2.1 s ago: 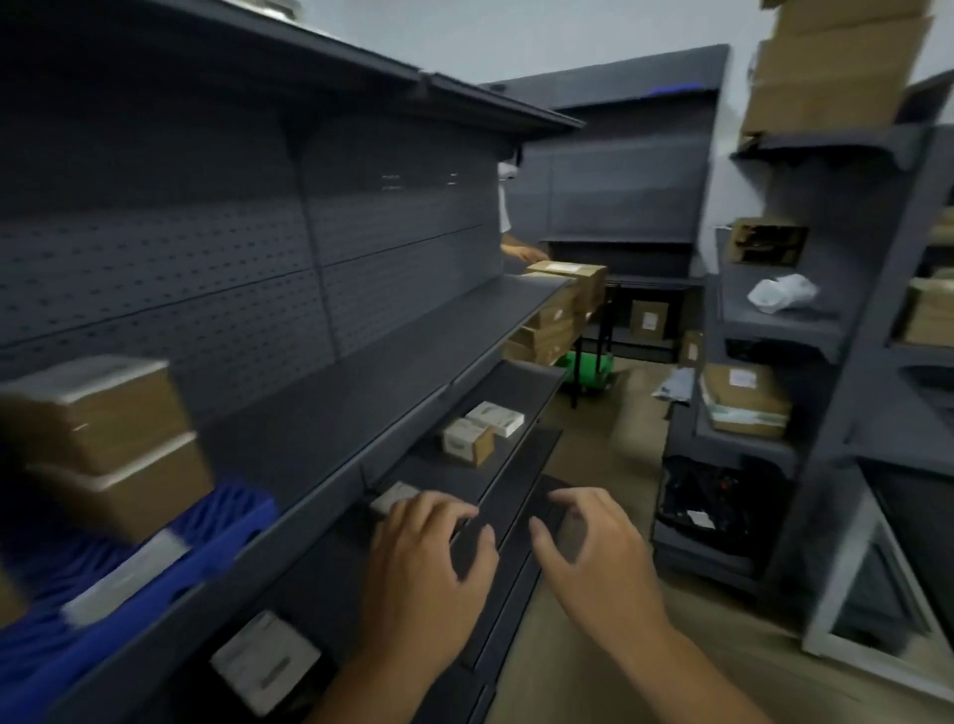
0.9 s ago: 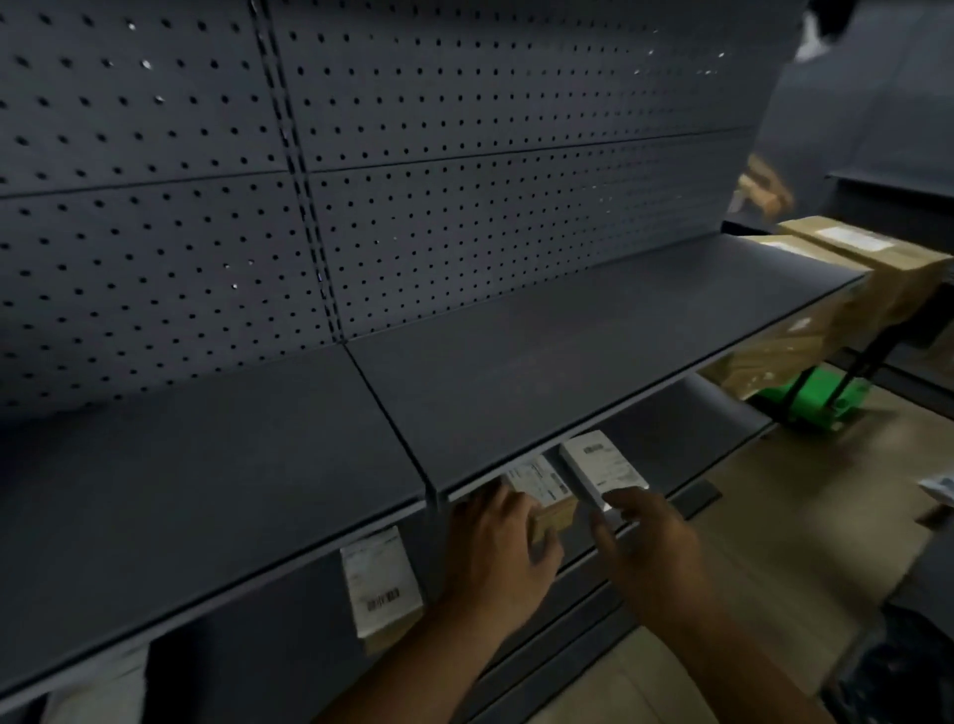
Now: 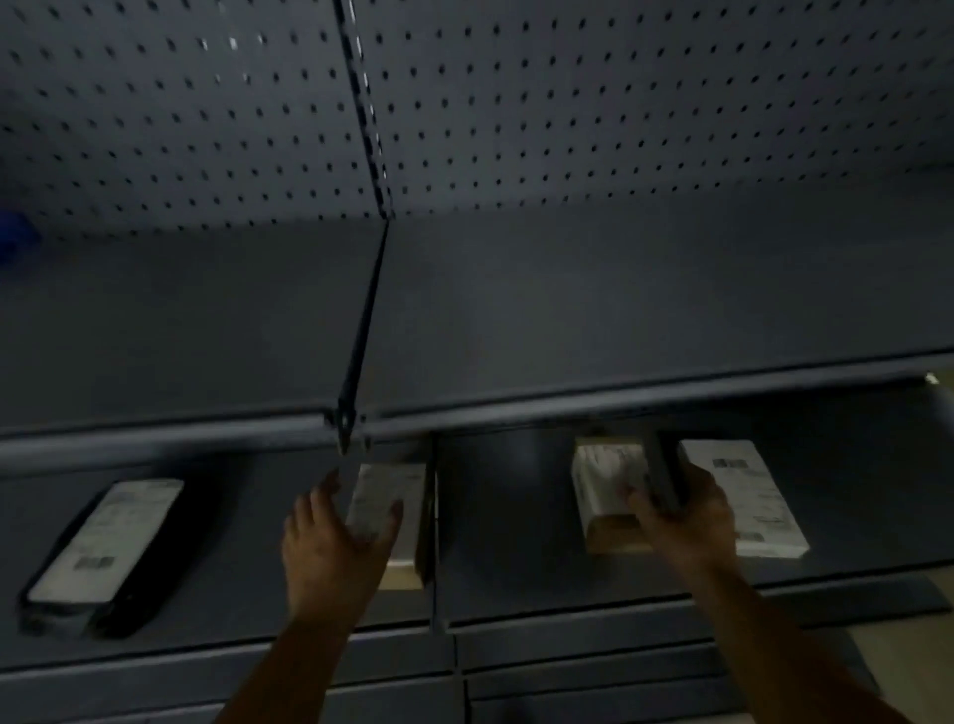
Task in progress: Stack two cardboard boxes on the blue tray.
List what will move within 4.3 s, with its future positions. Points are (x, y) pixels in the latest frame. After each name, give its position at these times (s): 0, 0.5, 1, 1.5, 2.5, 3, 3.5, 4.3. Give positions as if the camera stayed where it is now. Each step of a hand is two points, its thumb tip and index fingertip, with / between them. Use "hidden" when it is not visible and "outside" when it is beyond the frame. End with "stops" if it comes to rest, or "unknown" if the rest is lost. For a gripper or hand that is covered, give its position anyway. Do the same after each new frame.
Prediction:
cardboard box with white label: (391, 521) (405, 519) (393, 563) outside hidden hidden outside outside
cardboard box with white label: (614, 493) (603, 486) (572, 524) (353, 675) hidden outside outside outside
left hand: (399, 519)/(340, 491) (428, 547)/(377, 516) (399, 591)/(346, 558) outside unknown
right hand: (621, 502)/(651, 482) (591, 519)/(613, 500) (567, 546)/(584, 535) (333, 693)/(390, 665) unknown

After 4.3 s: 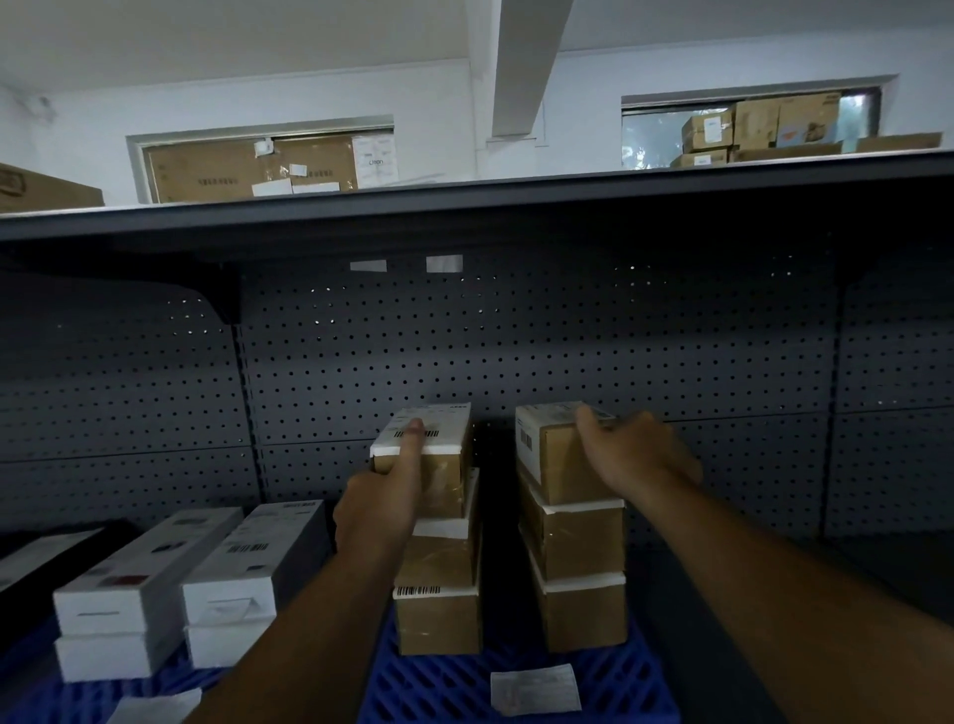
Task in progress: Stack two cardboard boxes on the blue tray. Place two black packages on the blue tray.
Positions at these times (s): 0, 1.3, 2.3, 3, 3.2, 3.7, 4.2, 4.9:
left hand: (418, 419)/(408, 476) (415, 415)/(412, 471) (426, 480)/(366, 446) outside outside outside outside outside
right hand: (584, 399)/(614, 445) (587, 400)/(619, 434) (549, 460)/(599, 428) outside outside outside outside outside

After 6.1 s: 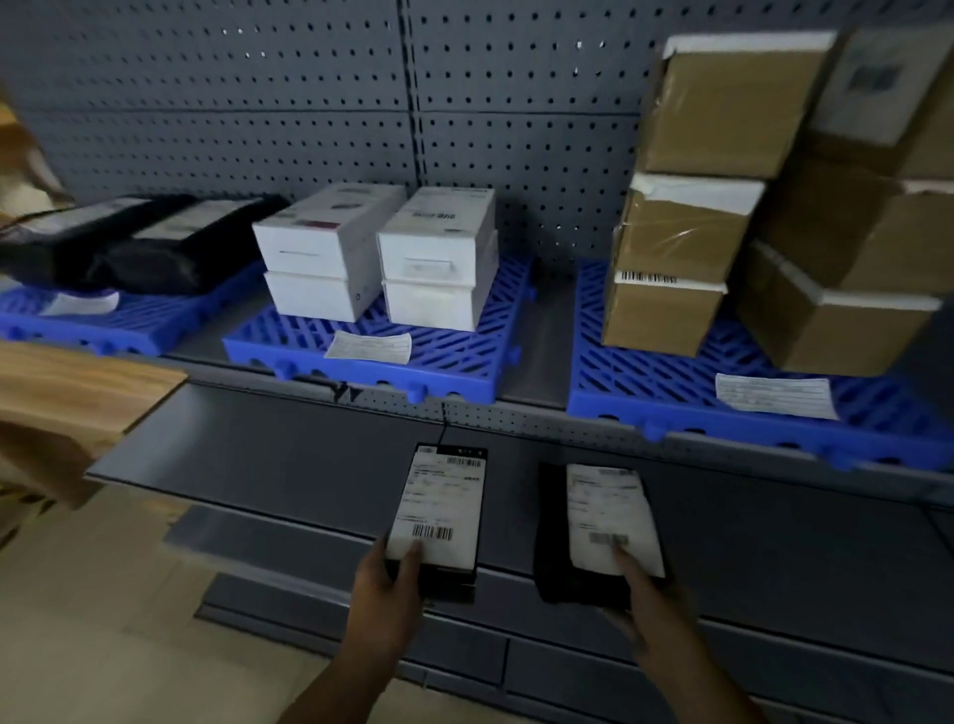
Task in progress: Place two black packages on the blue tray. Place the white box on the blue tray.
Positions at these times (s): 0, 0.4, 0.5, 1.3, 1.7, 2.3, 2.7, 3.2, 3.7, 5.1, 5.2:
black box-shaped package: (440, 518) (337, 560) (299, 562) outside outside outside outside (24, 191) (26, 194) hidden hidden
black plastic bag package: (601, 531) (491, 578) (463, 579) (219, 588) outside (34, 185) (123, 184) (141, 194) (154, 198) hidden hidden
left hand: (411, 546)/(410, 535) (318, 562)/(308, 550) unknown
right hand: (604, 541)/(627, 544) (499, 583)/(526, 598) unknown

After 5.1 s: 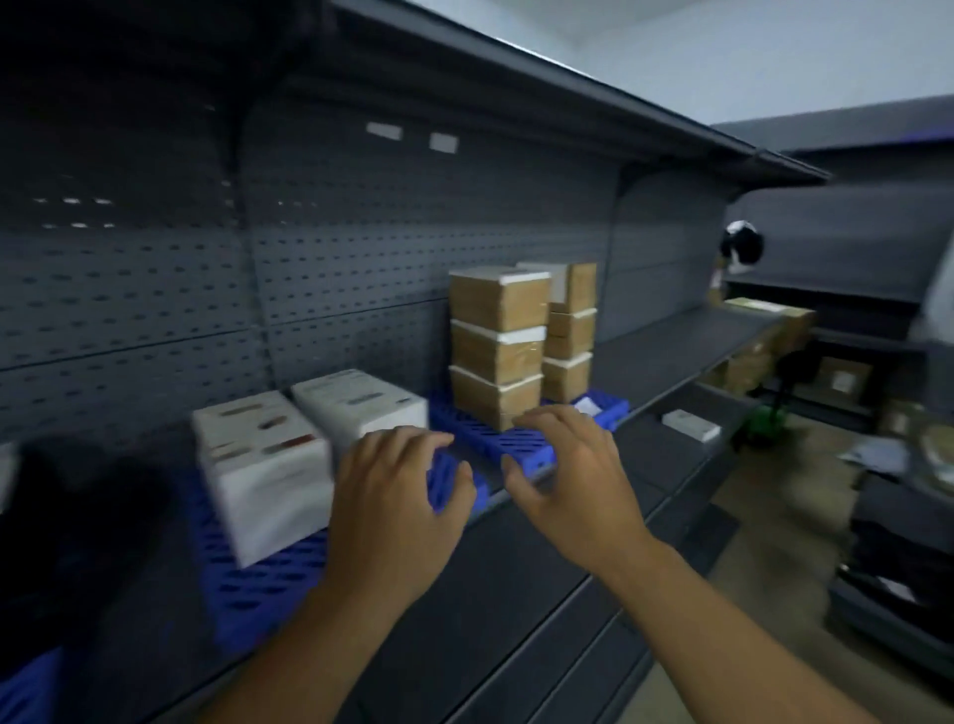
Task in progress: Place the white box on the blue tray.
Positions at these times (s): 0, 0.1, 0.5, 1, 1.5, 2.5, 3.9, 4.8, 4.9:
flat white box: (690, 425) (690, 425) (690, 425) (690, 425) (690, 425) (690, 425) (725, 456) (622, 496) (589, 486)
left hand: (463, 468)/(448, 447) (550, 450)/(530, 430) (751, 417)/(728, 405) (776, 408)/(761, 399) (762, 399)/(743, 392) (717, 426)/(699, 430) (763, 464)/(748, 478) (694, 533)/(669, 557) (648, 533)/(621, 556)
right hand: (510, 462)/(516, 428) (583, 451)/(587, 421) (760, 418)/(759, 403) (789, 416)/(794, 407) (781, 409)/(776, 401) (713, 408)/(711, 407) (730, 439)/(725, 442) (639, 448)/(639, 464) (608, 438)/(607, 453)

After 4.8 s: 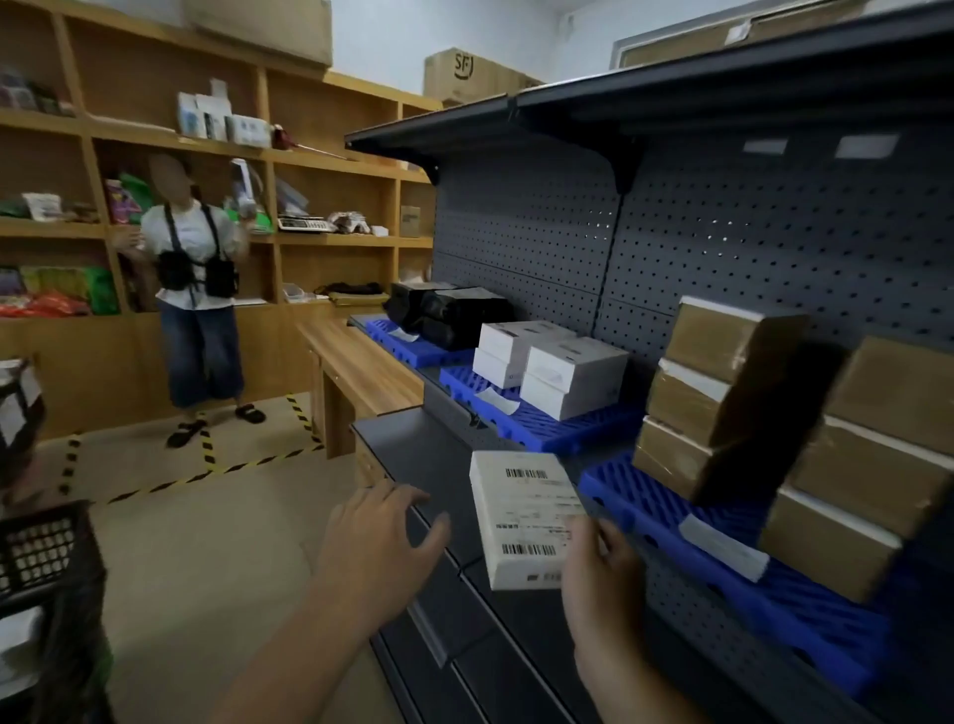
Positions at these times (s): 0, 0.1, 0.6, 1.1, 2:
flat white box: (528, 518) (528, 482) (567, 322) (590, 340) (584, 347)
left hand: (447, 512)/(434, 497) (449, 475)/(437, 464) (452, 334)/(451, 336) (480, 297)/(483, 307) (497, 298)/(503, 312)
right hand: (581, 519)/(562, 523) (573, 475)/(557, 480) (586, 327)/(567, 338) (600, 323)/(596, 348) (595, 336)/(577, 354)

